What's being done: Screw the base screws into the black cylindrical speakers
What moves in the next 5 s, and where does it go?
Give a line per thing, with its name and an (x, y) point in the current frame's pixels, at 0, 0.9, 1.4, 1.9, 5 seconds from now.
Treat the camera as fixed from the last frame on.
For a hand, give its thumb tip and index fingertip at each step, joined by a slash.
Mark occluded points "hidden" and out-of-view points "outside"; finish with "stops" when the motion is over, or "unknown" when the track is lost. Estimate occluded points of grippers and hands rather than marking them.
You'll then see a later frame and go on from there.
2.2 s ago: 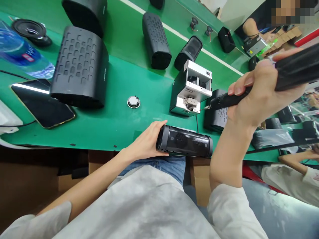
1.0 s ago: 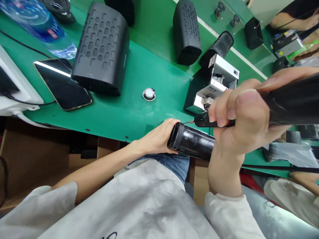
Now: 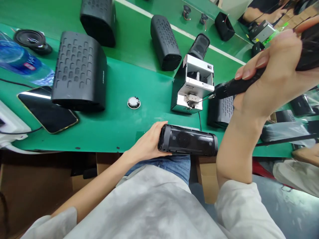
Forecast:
black cylindrical speaker: (188, 141) (188, 141) (188, 141) (188, 140) (189, 147)
black electric screwdriver: (272, 72) hidden hidden (263, 105) (302, 116)
left hand: (171, 154)/(170, 122) (171, 154)/(170, 121) (171, 154)/(170, 122) (171, 154)/(171, 124) (168, 150)/(173, 128)

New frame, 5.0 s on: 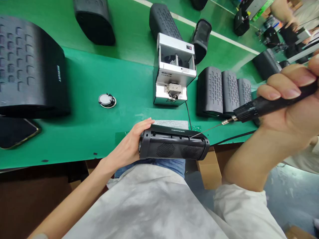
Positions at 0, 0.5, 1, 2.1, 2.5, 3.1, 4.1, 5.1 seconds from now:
black cylindrical speaker: (174, 143) (172, 136) (173, 136) (172, 136) (164, 136) (171, 136) stops
black electric screwdriver: (294, 95) (298, 65) outside outside (264, 87) (271, 92) outside outside
left hand: (154, 148)/(152, 125) (156, 149)/(149, 120) (156, 150)/(148, 115) (155, 149)/(149, 118) (152, 143)/(146, 115) (153, 146)/(148, 119) stops

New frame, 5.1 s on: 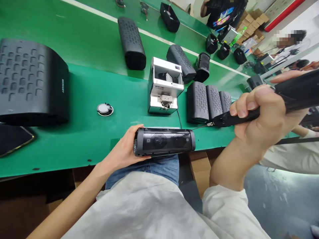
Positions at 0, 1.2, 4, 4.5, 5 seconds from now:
black electric screwdriver: (269, 104) hidden hidden hidden (255, 113)
left hand: (150, 154)/(144, 126) (150, 156)/(145, 126) (157, 158)/(147, 122) (157, 158)/(149, 120) (152, 156)/(144, 122)

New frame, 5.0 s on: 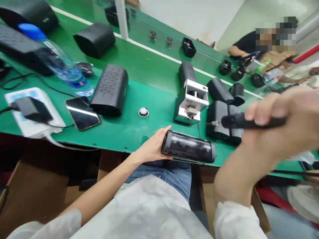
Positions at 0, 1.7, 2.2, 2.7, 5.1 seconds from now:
black cylindrical speaker: (188, 147) (184, 146) (185, 148) (188, 148) (195, 144)
black electric screwdriver: (277, 120) hidden hidden (259, 92) hidden
left hand: (172, 158)/(172, 126) (174, 163)/(174, 126) (175, 164)/(174, 127) (171, 159)/(171, 124) (182, 152)/(176, 125)

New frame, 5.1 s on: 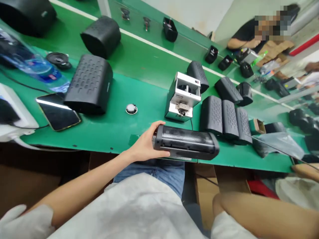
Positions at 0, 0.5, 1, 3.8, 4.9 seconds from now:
black cylindrical speaker: (186, 143) (210, 107) (178, 140) stops
black electric screwdriver: hidden hidden (293, 124) (271, 111) (304, 151)
left hand: (171, 152)/(167, 123) (188, 114)/(198, 126) (162, 152)/(162, 126) (161, 153)/(161, 123) (161, 151)/(160, 121)

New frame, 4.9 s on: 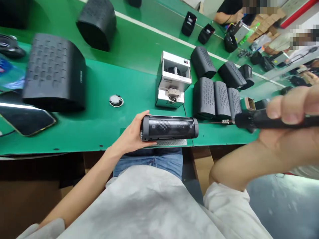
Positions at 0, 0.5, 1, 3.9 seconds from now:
black cylindrical speaker: (169, 128) (168, 129) (169, 130) outside
black electric screwdriver: (294, 119) (285, 148) (250, 137) (221, 138)
left hand: (155, 142)/(150, 111) (154, 142)/(148, 111) (155, 142)/(150, 116) (114, 67)/(84, 41)
right hand: outside (288, 129)/(307, 136) (239, 133)/(259, 132) (237, 135)/(229, 130)

